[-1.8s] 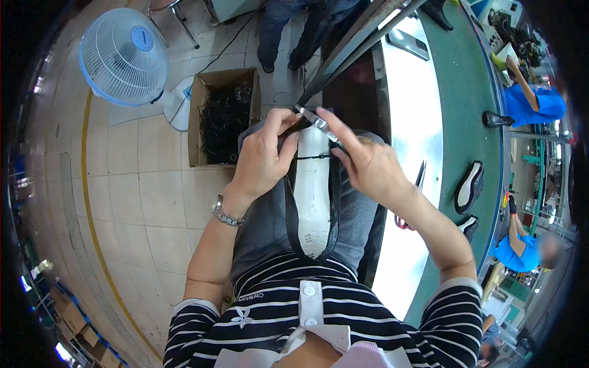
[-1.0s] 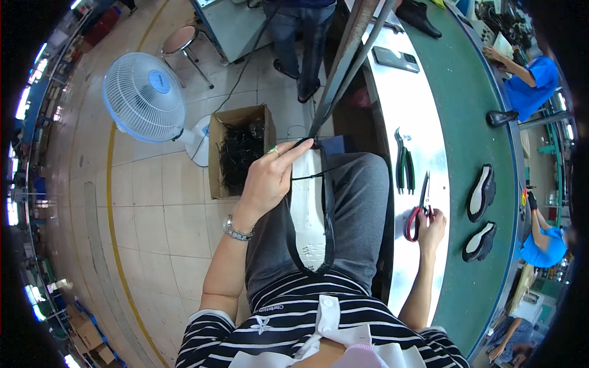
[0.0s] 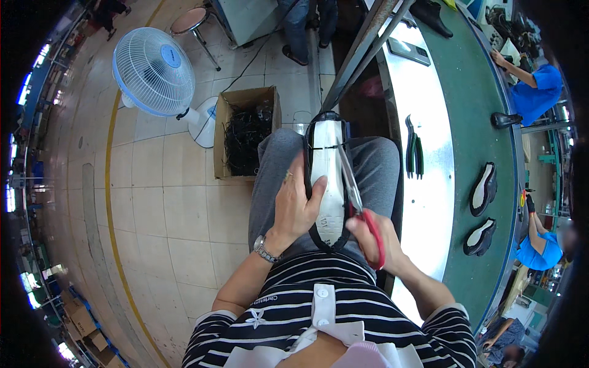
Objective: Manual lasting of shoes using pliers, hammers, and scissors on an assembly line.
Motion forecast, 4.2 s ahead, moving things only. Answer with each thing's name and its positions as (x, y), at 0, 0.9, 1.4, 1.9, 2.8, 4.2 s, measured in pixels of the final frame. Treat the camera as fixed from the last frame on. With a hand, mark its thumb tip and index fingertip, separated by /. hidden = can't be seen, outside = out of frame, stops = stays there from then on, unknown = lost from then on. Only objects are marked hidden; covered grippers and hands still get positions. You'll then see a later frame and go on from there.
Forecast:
red-handled scissors: (358, 208) (426, 182) stops
black ankle boot on last: (328, 182) (322, 182) (321, 179) (308, 141) (287, 133) (303, 115)
left hand: (322, 179)/(300, 154) (219, 130)/(211, 118) (308, 171)/(306, 170) (321, 207)/(291, 138) (283, 126)/(274, 89) (299, 101)/(285, 73)
right hand: (351, 218)/(357, 235) (373, 179)/(384, 161) (347, 178)/(346, 157) (334, 208)/(344, 156) (311, 174)/(309, 119) (297, 155)/(319, 97)

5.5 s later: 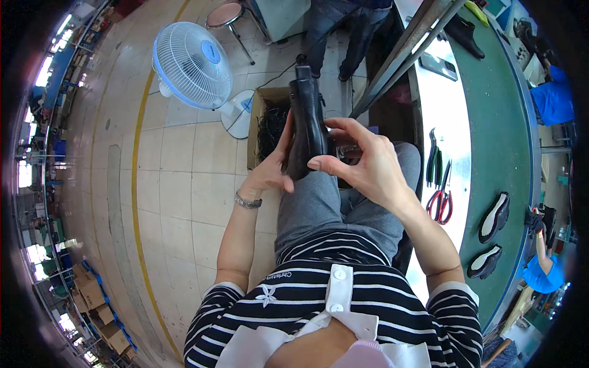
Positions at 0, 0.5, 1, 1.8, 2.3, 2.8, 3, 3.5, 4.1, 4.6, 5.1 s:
green-handled lasting pliers: (434, 157) (434, 150) (428, 165) (358, 207) (365, 202) (360, 146) (364, 160) (352, 169) (361, 210) (350, 190) (346, 186)
black ankle boot on last: (308, 127) (307, 166) (346, 184) (359, 184) (359, 182) (353, 185) (352, 184) (354, 186) (358, 184) (352, 186) (353, 187)
left hand: (289, 185)/(294, 114) (294, 182)/(297, 167) (351, 176)/(343, 160) (337, 203)/(332, 192) (347, 165)/(344, 149) (350, 167)/(345, 145) (351, 168)/(346, 145) (353, 188)/(346, 150) (335, 186)/(343, 169) (344, 201)/(338, 167) (332, 196)/(339, 177)
right hand: (318, 165)/(330, 124) (427, 159)/(441, 151) (428, 159)/(419, 159) (378, 222)/(357, 189) (377, 222)/(364, 190) (383, 163)/(359, 132) (380, 167)/(359, 138) (365, 189)/(353, 153) (390, 212)/(347, 205) (369, 202)/(348, 173) (356, 201)/(343, 165)

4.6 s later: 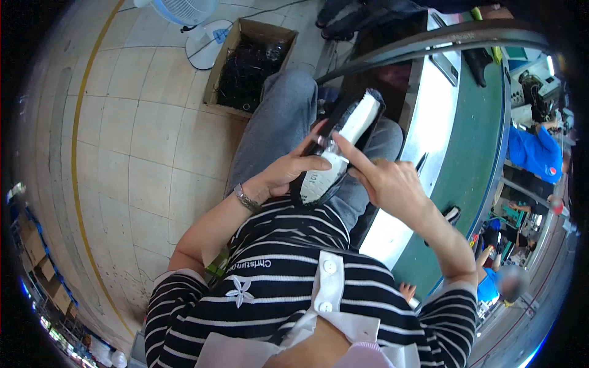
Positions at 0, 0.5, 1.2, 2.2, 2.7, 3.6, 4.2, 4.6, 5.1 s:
green-handled lasting pliers: (342, 155) (357, 152) (333, 194) (417, 188) (409, 170) (422, 145) (422, 144) (422, 136) (412, 130)
black ankle boot on last: (338, 149) (338, 151) (338, 150) (384, 133) (384, 131) (386, 124) (385, 122) (381, 119) (385, 116)
left hand: (327, 164)/(324, 124) (316, 155)/(321, 135) (317, 205)/(318, 195) (416, 139)/(408, 129) (375, 151)/(405, 122) (383, 149)/(405, 125) (384, 143)/(405, 122) (383, 140)/(402, 121) (391, 139)/(404, 119)
right hand: (356, 173)/(342, 135) (352, 170)/(360, 127) (330, 211)/(304, 191) (414, 192)/(423, 172) (405, 170)/(408, 148) (415, 152)/(432, 132) (419, 149)/(430, 133) (418, 146)/(434, 119) (405, 151)/(422, 122)

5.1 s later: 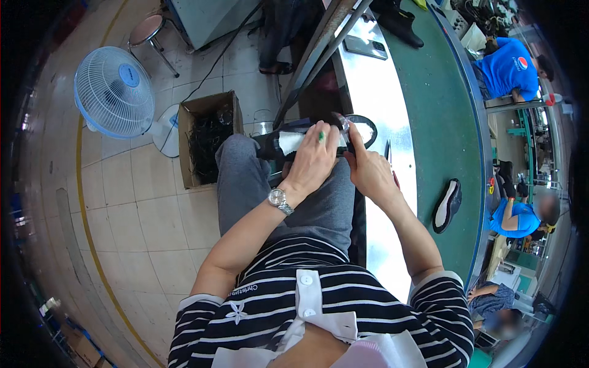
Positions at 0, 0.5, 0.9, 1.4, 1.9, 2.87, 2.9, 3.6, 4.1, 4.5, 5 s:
green-handled lasting pliers: (348, 136) (334, 140) (329, 123) (315, 137) (348, 179) (330, 237) (331, 238) (327, 237) (380, 172) stops
black ankle boot on last: (317, 139) (315, 137) (312, 135) (318, 139) (295, 188) (294, 204) (295, 205) (291, 198) (306, 221) (288, 185) (435, 167)
left hand: (335, 155)/(333, 131) (310, 158)/(312, 130) (292, 159)/(288, 124) (296, 163)/(286, 111) (303, 180)/(285, 157) (298, 181)/(289, 171) (299, 183)/(290, 174) (266, 160)/(288, 161) (293, 163)/(312, 188) (290, 136)/(321, 156) (240, 141)/(234, 127)
right hand: (352, 158)/(354, 123) (343, 156)/(339, 118) (329, 150)/(328, 109) (322, 154)/(322, 120) (346, 187)/(348, 169) (321, 222)/(326, 249) (320, 224)/(329, 252) (315, 226)/(325, 252) (388, 177)/(388, 160) (321, 233)/(318, 198) (430, 180)/(425, 181)

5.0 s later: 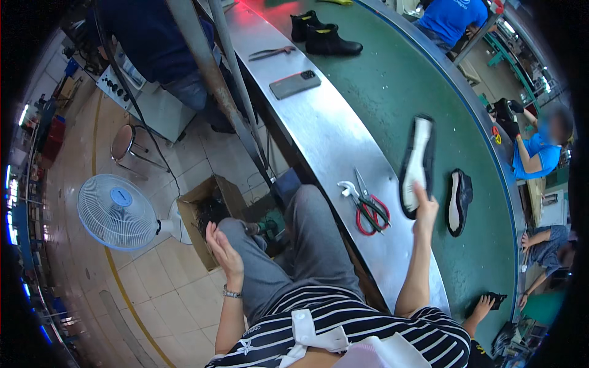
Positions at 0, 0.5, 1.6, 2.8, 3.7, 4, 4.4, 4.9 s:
green-handled lasting pliers: (363, 203) (363, 203) (363, 203) (364, 206) (267, 236) (266, 237) (273, 239) (264, 237)
black ankle boot on last: (419, 166) (444, 166) stops
black ankle boot on last: (331, 42) (331, 42) (379, 122) (245, 282) (262, 266) (262, 267) (258, 269) (256, 270)
thin black tie strap: hidden hidden hidden (226, 274) (243, 251) stops
left hand: (217, 235)/(210, 223) (226, 233)/(217, 229) (285, 217)/(259, 188) (227, 278)/(243, 273) (244, 229)/(241, 214) (244, 228)/(244, 215) (245, 232)/(239, 218) (241, 246)/(240, 229)
right hand: (416, 185)/(414, 186) (361, 99)/(364, 93) (386, 69)/(389, 82) (357, 197)/(356, 193) (272, 246)/(263, 216) (270, 248)/(264, 215) (285, 253)/(271, 220) (289, 247)/(255, 218)

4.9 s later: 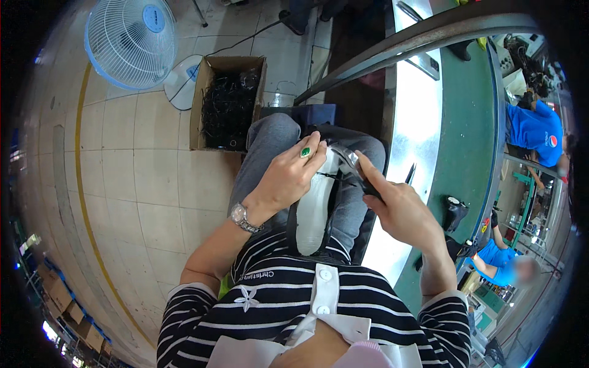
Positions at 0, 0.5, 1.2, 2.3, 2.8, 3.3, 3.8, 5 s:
green-handled lasting pliers: (359, 175) (387, 151) (401, 168) (403, 172) (403, 172) (403, 172) (407, 163) (412, 215)
red-handled scissors: (409, 181) (409, 181) (409, 181) (342, 241) (381, 247) (404, 216) (418, 223) (418, 223)
black ankle boot on last: (314, 198) (318, 200) (319, 204) (318, 197) (321, 205) (321, 205) (327, 202) (364, 166)
left hand: (305, 159)/(324, 142) (308, 160)/(326, 143) (307, 152)/(325, 132) (306, 192)/(296, 171) (323, 179)/(325, 153) (227, 143)/(220, 134) (332, 207)/(344, 181) (357, 180)/(383, 149)
right hand: (369, 199)/(363, 149) (360, 174)/(382, 132) (392, 173)/(409, 154) (347, 253)/(325, 248) (365, 235)/(361, 243) (399, 219)/(409, 214) (395, 151)/(409, 148) (383, 197)/(393, 170)

